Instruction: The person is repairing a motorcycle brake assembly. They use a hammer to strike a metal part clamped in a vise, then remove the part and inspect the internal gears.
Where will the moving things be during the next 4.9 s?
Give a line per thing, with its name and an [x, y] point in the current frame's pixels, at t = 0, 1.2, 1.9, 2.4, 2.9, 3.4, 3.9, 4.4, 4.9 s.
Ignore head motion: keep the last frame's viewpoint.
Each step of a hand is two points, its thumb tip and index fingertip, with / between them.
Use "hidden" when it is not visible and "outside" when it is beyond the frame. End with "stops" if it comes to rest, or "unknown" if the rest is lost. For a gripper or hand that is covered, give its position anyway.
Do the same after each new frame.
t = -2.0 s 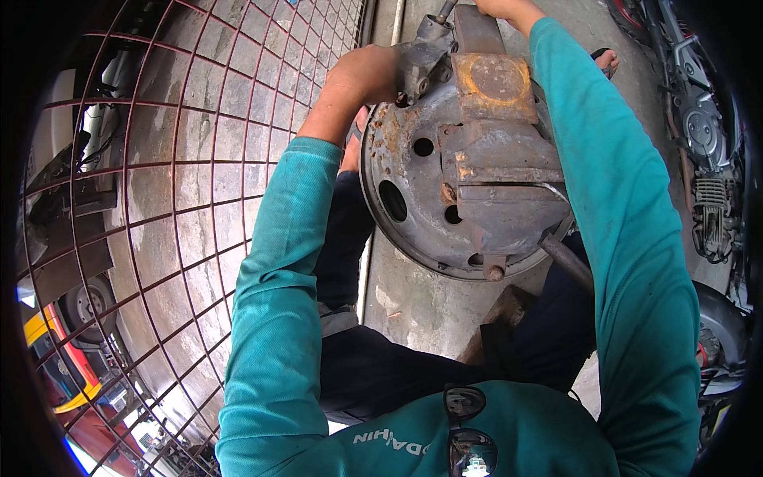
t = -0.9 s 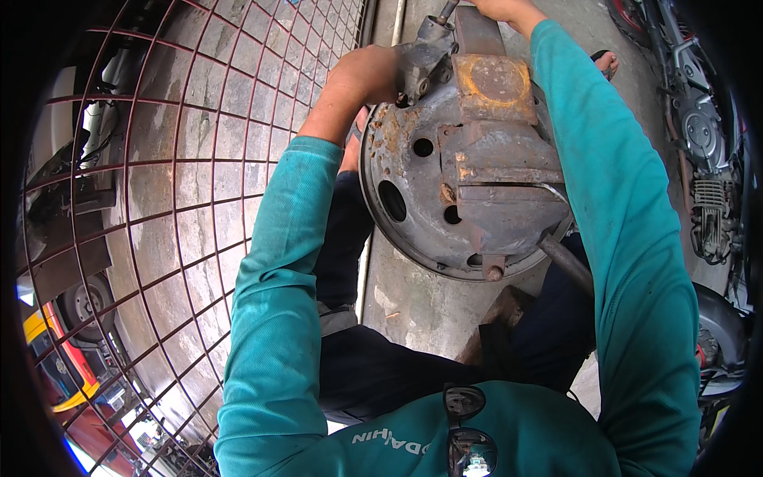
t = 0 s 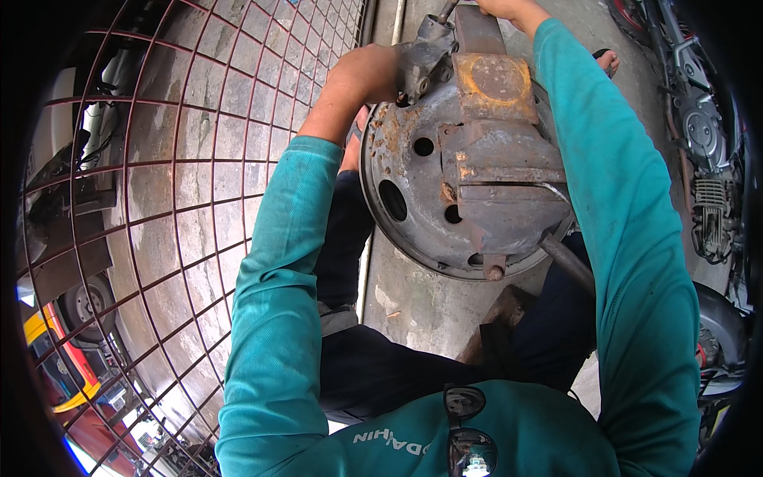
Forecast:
gray metal gear housing with orange rim: [421, 58] [431, 54] [428, 57] [310, 16] outside [337, 353] [310, 239] [375, 286] [327, 358]
left hand: [384, 91]/[389, 67] [388, 91]/[388, 78] [390, 99]/[389, 76] [351, 159]/[315, 91] outside/[420, 384] [384, 429]/[412, 293] [354, 399]/[410, 227] [429, 401]/[450, 299] [405, 441]/[436, 361]
right hand: outside outside outside [568, 265]/[585, 248] [577, 281]/[593, 270] [559, 282]/[575, 261] [411, 338]/[439, 310] [624, 441]/[669, 415] [567, 466]/outside

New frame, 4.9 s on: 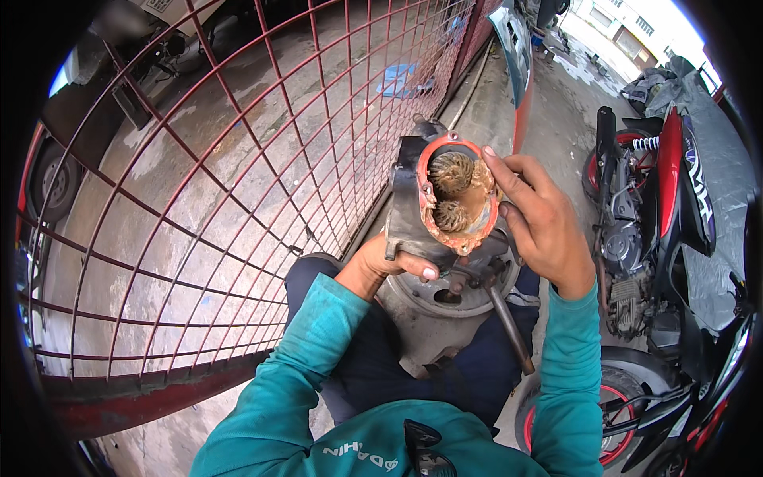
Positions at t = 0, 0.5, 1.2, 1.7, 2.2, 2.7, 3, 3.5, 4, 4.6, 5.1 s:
gray metal gear housing with orange rim: [438, 198] [443, 195] [449, 193] [444, 191] [441, 198] [444, 210] [442, 211] [432, 198] [387, 172] [402, 174] [396, 171]
left hand: [436, 277]/[461, 229] [451, 269]/[464, 224] [452, 265]/[462, 222] [451, 257]/[460, 216] [433, 258]/[462, 217] [415, 267]/[460, 238] [414, 264]/[459, 235] [417, 239]/[454, 214] [379, 200]/[417, 190] [395, 210]/[420, 205] [388, 206]/[415, 188]
right hand: [516, 207]/[485, 153] [522, 234]/[496, 169] [510, 279]/[482, 208] [521, 265]/[494, 193] [507, 248]/[474, 152] [515, 256]/[445, 206] [527, 298]/[472, 218] [530, 252]/[488, 205] [432, 249]/[428, 239] [426, 236]/[427, 232] [434, 253]/[424, 239]

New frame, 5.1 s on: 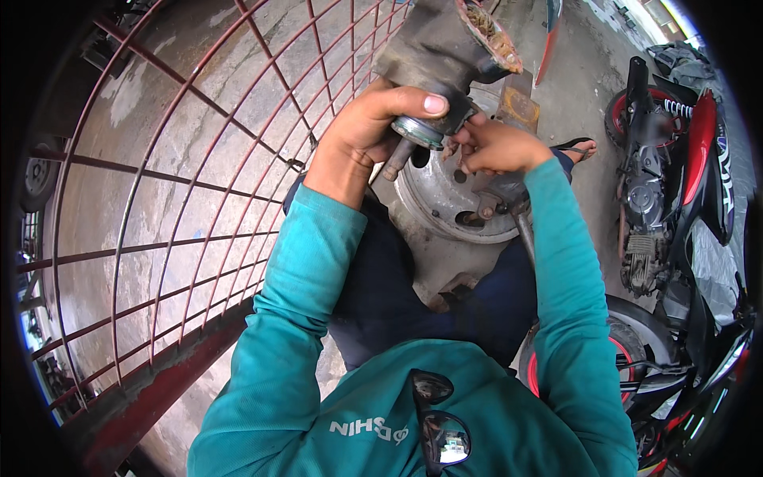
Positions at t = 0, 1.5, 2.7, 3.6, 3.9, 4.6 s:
gray metal gear housing with orange rim: [441, 64] [453, 62] [478, 102] [419, 70] [399, 65] [396, 49]
left hand: [434, 106]/[459, 90] [466, 143]/[477, 93] [439, 156]/[500, 125] [382, 113]/[434, 84] [365, 104]/[412, 99] [322, 118]/[429, 80]
right hand: [466, 171]/[451, 154] [537, 176]/[514, 64] [605, 119]/[535, 57] [461, 100]/[442, 92] [445, 109]/[432, 101] [444, 109]/[427, 103]

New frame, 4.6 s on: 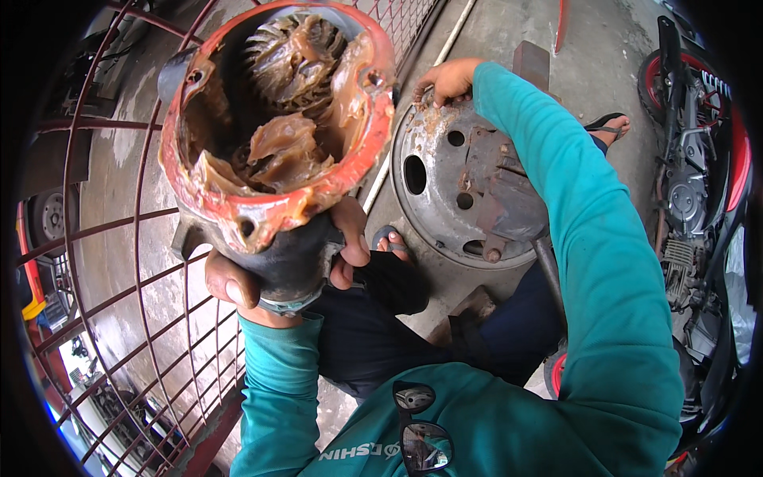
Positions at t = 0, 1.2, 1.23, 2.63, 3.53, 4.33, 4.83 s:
gray metal gear housing with orange rim: [277, 149] [286, 155] [285, 153] [291, 153] [300, 142] [362, 183] [407, 209]
left hand: [216, 315]/[344, 179] [245, 292]/[342, 162] [245, 290]/[341, 161] [251, 277]/[349, 156] [268, 269]/[360, 145] [342, 314]/[418, 176] [341, 312]/[437, 217]
right hand: [441, 110]/[421, 103] [446, 108]/[430, 106] [446, 108]/[430, 107] [443, 118]/[423, 120] [444, 70]/[424, 70] [587, 272]/[478, 159] [610, 227]/[496, 171]

